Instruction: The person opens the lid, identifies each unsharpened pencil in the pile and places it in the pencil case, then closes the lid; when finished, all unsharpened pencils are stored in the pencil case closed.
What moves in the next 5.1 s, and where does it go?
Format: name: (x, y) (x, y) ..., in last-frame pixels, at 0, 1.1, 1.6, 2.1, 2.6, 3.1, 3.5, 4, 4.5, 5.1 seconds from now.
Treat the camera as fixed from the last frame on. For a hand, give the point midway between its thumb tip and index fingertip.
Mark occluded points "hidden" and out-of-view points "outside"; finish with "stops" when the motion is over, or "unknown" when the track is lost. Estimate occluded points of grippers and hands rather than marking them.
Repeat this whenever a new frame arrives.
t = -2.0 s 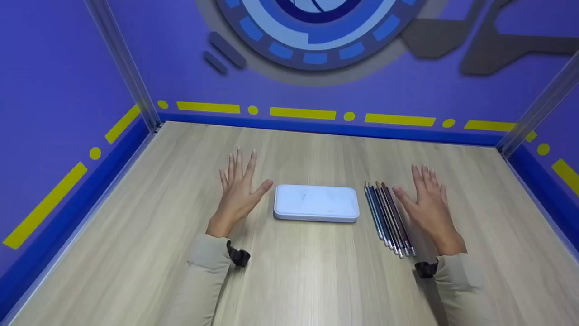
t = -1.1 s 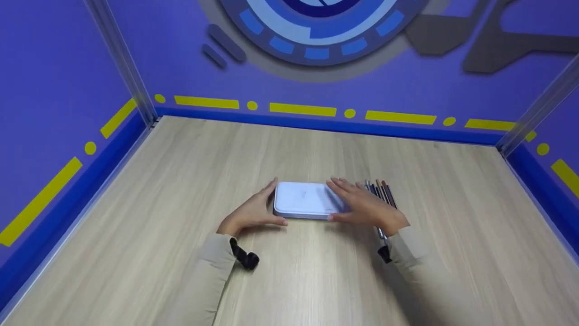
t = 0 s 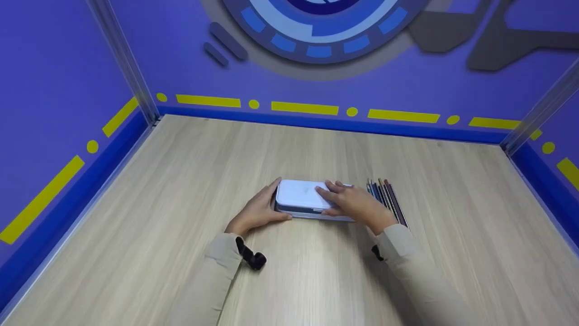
pale blue pencil case: (317, 199) (319, 199) (319, 198) (319, 197) (320, 194) (321, 190) stops
right hand: (322, 204) (334, 198) (352, 183) (353, 181) (355, 172) (371, 153) (371, 152) (367, 160) (367, 158) (373, 166)

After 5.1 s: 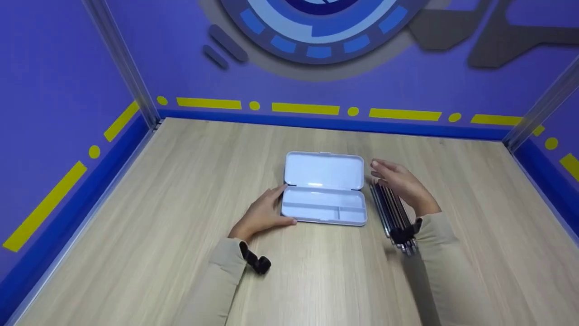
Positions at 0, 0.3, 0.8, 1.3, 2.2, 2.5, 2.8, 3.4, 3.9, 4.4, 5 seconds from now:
dark purple striped pencil: hidden (407, 218) (407, 218) (408, 218) (412, 215) (412, 208) (406, 198) (383, 183) (364, 178) (343, 178) (332, 185)
right hand: (376, 166) (390, 180) (403, 201) (408, 213) (408, 209) (409, 205) (406, 196) (387, 185) (368, 181) (347, 181) (332, 187)

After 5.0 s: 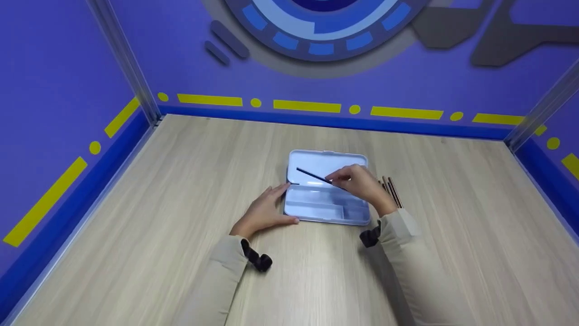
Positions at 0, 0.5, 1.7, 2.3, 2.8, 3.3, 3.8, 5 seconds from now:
dark purple striped pencil: (333, 183) (331, 189) (327, 196) stops
right hand: (333, 185) (332, 190) (345, 191) (370, 191) (388, 195) (399, 202) (403, 208) (407, 206)

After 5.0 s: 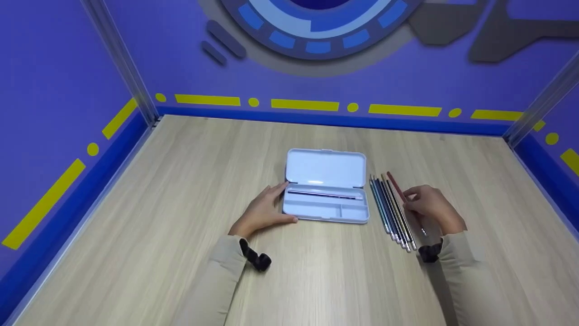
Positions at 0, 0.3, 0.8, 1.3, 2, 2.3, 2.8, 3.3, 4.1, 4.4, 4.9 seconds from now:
red striped pencil: (407, 204) (407, 201) (400, 189) (384, 179) (353, 178) (342, 179) (333, 184) (330, 189) (325, 199) stops
right hand: (405, 204) (405, 202) (401, 192) (387, 181) (355, 181) (345, 183) (335, 188) (332, 193) (337, 192) (346, 191) (370, 191)

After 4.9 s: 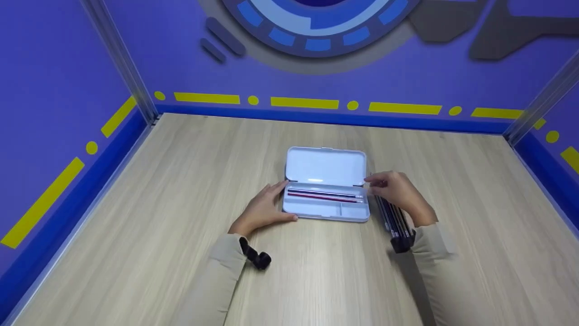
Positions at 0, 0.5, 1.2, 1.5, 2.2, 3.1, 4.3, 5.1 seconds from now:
black pencil: hidden (400, 213) (402, 212) (403, 210) (409, 205) (399, 187) (351, 171) (338, 179)
right hand: (370, 189) (391, 193) (402, 206) (402, 205) (406, 201) (399, 186) (353, 174) (335, 181)

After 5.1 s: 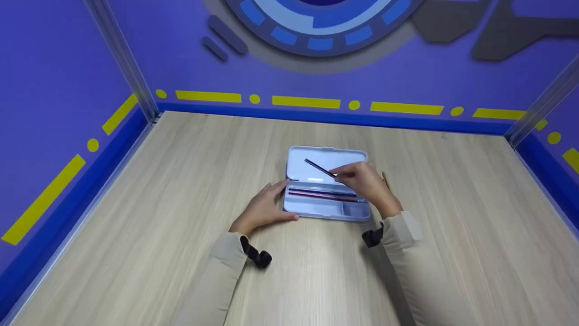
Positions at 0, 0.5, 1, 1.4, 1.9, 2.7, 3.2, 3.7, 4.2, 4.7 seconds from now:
black pencil: (339, 178) (337, 182) (326, 191) stops
right hand: (336, 181) (333, 185) (337, 186) (353, 186) (374, 185) (396, 196) (395, 203) stops

